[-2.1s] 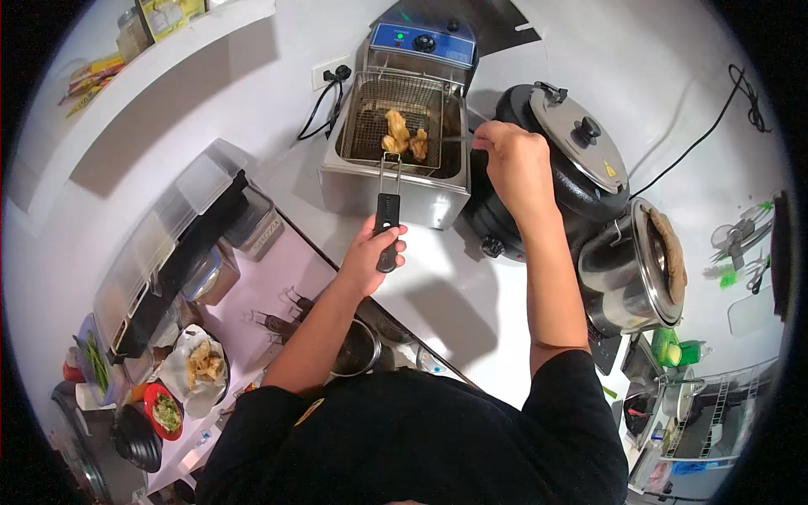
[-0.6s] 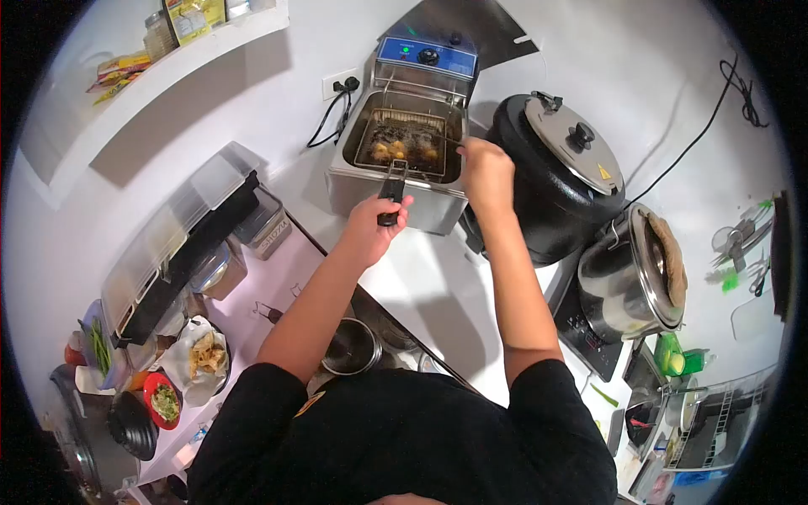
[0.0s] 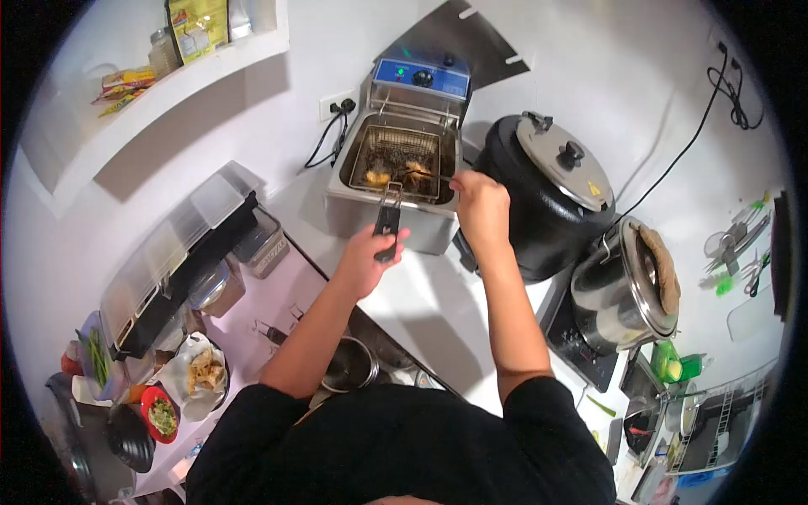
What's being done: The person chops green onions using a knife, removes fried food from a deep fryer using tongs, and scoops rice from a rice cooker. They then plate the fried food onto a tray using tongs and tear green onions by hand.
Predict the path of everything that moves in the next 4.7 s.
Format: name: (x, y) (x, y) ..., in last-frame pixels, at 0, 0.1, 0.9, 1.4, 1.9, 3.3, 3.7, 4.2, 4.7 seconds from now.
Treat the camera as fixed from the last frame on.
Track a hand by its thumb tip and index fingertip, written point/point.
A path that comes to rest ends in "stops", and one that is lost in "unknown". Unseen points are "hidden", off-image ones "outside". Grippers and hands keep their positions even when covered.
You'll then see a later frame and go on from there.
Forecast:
wire fryer basket with black handle: (398, 162) (398, 156) (413, 137) (407, 146) stops
metal tongs: (436, 175) (441, 170) (503, 140) hidden hidden (215, 249) (210, 263) (306, 292) (565, 452)
paper-lined black bowl of fried food: (201, 372) (201, 372) (201, 372) (201, 372) (201, 372) (185, 422) (194, 403) (220, 399) (280, 406)
medium golden fried piece: (418, 170) (417, 163) (443, 137) (434, 141) hidden hidden hidden hidden hidden
small golden fried piece: (376, 177) (380, 174) (385, 140) (376, 148) stops
left hand: (394, 235)/(399, 226) (388, 235)/(396, 221) (409, 90)/(409, 98) (269, 210)/(308, 200) (271, 413)/(272, 404) (239, 436)/(233, 418) (240, 420)/(235, 402) (250, 413)/(251, 394) (241, 410)/(249, 385)
right hand: (468, 188)/(463, 182) (478, 190)/(472, 178) (548, 168)/(547, 161) (408, 84)/(401, 78) (448, 56)/(445, 54) (210, 241)/(224, 239) (228, 278)/(230, 272) (324, 310)/(331, 308) (549, 466)/(553, 455)

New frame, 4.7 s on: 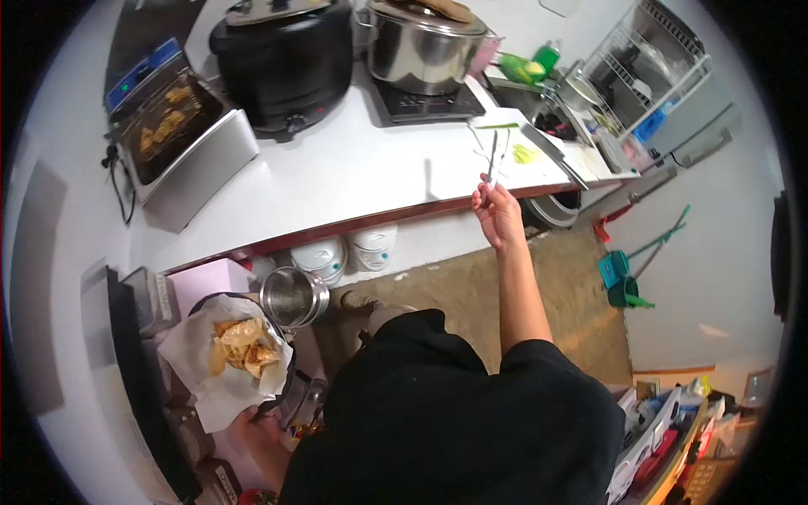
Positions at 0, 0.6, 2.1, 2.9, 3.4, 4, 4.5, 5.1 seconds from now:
metal tongs: (491, 164) (549, 179) (166, 80) (188, 108) (153, 54) (159, 95) (162, 86) (158, 91)
paper-lined black bowl of fried food: (236, 351) (398, 208) (149, 222) (192, 133) (170, 163) (146, 195) (150, 180) (150, 174)
medium golden fried piece: hidden hidden (174, 92) (208, 142) (219, 220) (209, 264) stops
left hand: (263, 416)/(246, 393) (340, 317)/(331, 297) (234, 306)/(220, 292) (228, 202)/(225, 185) (222, 225)/(215, 210) (213, 272)/(210, 254) (211, 266)/(212, 248) (209, 264)/(211, 248)
right hand: (492, 184)/(486, 176) (549, 201)/(556, 195) (162, 65)/(158, 63) (212, 60)/(203, 68) (173, 18)/(171, 18) (160, 82)/(155, 83) (163, 62)/(161, 62) (157, 79)/(156, 71)

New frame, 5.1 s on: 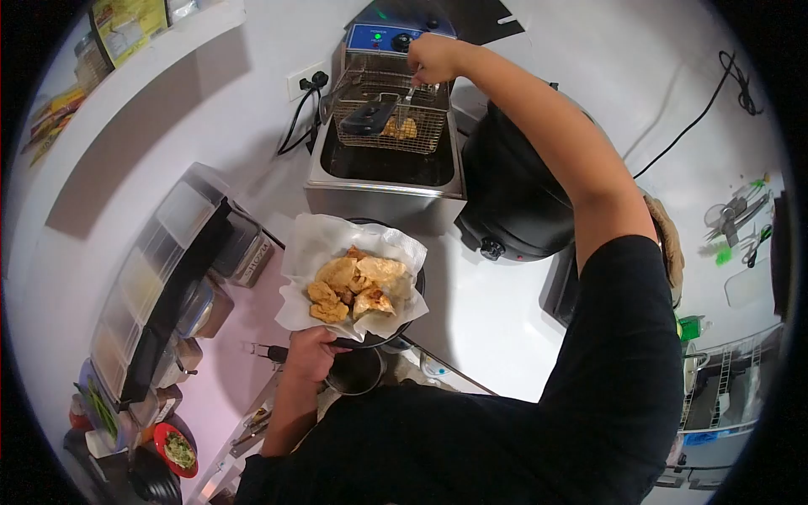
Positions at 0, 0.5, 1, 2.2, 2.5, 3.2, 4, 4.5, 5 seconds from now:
metal tongs: (409, 97) (414, 87) (518, 138) (385, 76) (379, 90) (475, 45) (462, 228) (398, 254) (362, 250)
paper-lined black bowl of fried food: (356, 282) (359, 261) (405, 249) (369, 289) (339, 281) (379, 246) (415, 293) (365, 292) (317, 291)
medium golden fried piece: (326, 302) (331, 280) (373, 263) (332, 302) (305, 296) (346, 257) (377, 301) (331, 308) (283, 308)
large golden fried piece: (400, 128) (403, 105) (443, 164) (370, 285) (342, 280) (381, 244) (417, 286) (373, 286) (320, 291)
small golden fried piece: (354, 125) (354, 125) (354, 125) (354, 125) (356, 117) (426, 58) (381, 251) (329, 259) (283, 264)
left hand: (328, 332)/(340, 312) (331, 302)/(344, 298) (371, 295)/(382, 263) (333, 339)/(341, 306) (312, 333)/(319, 301) (348, 290)/(360, 264) (370, 341)/(378, 309) (328, 351)/(340, 315) (285, 346)/(294, 310)
right hand: (419, 85)/(423, 74) (432, 65)/(429, 56) (601, 116)/(579, 102) (404, 60)/(398, 50) (382, 84)/(378, 76) (518, 30)/(505, 21) (516, 222)/(511, 208) (455, 256)/(454, 242) (449, 197)/(449, 192)

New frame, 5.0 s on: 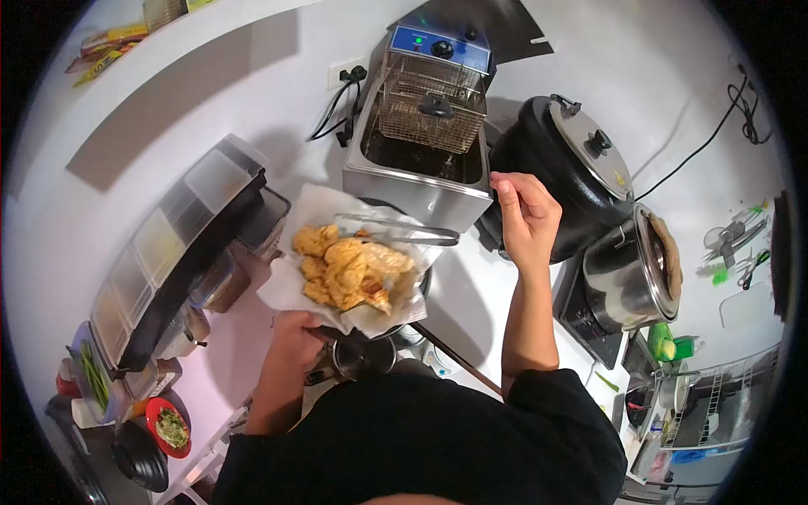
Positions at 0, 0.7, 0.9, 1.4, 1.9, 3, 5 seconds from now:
metal tongs: (401, 231) (245, 370) (258, 401) outside outside hidden hidden
paper-lined black bowl of fried food: (352, 266) (254, 429) (278, 458) outside outside hidden hidden
large golden fried piece: (347, 271) (249, 444) (276, 470) outside outside hidden hidden
small golden fried piece: (316, 240) (277, 381) (270, 418) (262, 491) outside hidden hidden
left hand: (315, 318)/(324, 284) (278, 478)/(273, 469) (306, 491)/(301, 490) outside outside unknown
right hand: (500, 184)/(498, 181) (448, 249)/(448, 252) (439, 269)/(440, 269) (574, 318)/(568, 310) outside unknown

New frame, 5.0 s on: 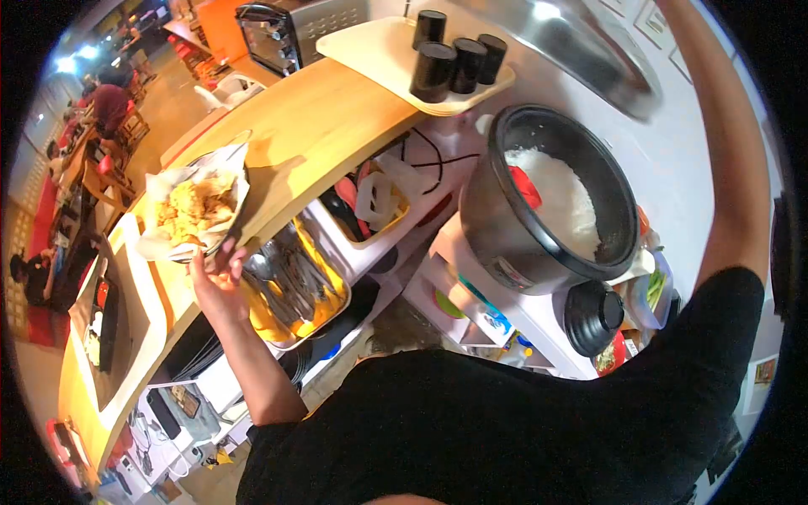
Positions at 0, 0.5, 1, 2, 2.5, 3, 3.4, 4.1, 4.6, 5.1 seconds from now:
metal tongs: hidden (190, 183) (217, 170) hidden hidden hidden hidden hidden hidden hidden
large golden fried piece: hidden (170, 232) (188, 218) hidden hidden hidden hidden hidden hidden hidden
round steel rice cooker lid: hidden (280, 109) (291, 112) (434, 76) stops
red plastic measuring cup: (524, 188) (524, 188) (524, 188) (524, 188) (524, 188) (532, 190) (554, 151) (549, 155) (538, 211) (535, 233)
white rice paddle: hidden hidden hidden (587, 220) (565, 230) (583, 176) (584, 189) (596, 210) (594, 223) (590, 225)

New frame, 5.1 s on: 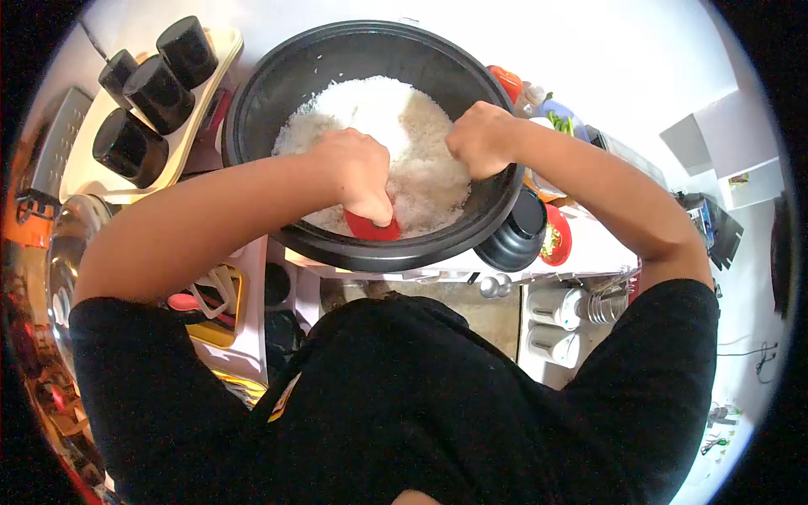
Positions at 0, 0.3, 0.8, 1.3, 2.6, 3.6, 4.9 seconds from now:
red plastic measuring cup: (371, 220) (375, 221) (370, 190) (356, 197) (364, 141) (354, 139) (368, 138)
white rice paddle: (437, 164) (410, 177) (404, 152) (411, 143) (418, 100) (408, 142) (389, 115)
left hand: (373, 217)/(353, 188) (379, 217)/(351, 189) (353, 207)/(330, 172) (356, 202)/(320, 166) (304, 143)/(340, 112) (303, 112)/(347, 94) (303, 129)/(338, 99)
right hand: (485, 165)/(481, 158) (455, 177)/(452, 166) (443, 141)/(445, 137) (452, 160)/(450, 160) (466, 98)/(466, 95) (438, 128)/(428, 127) (443, 108)/(418, 98)

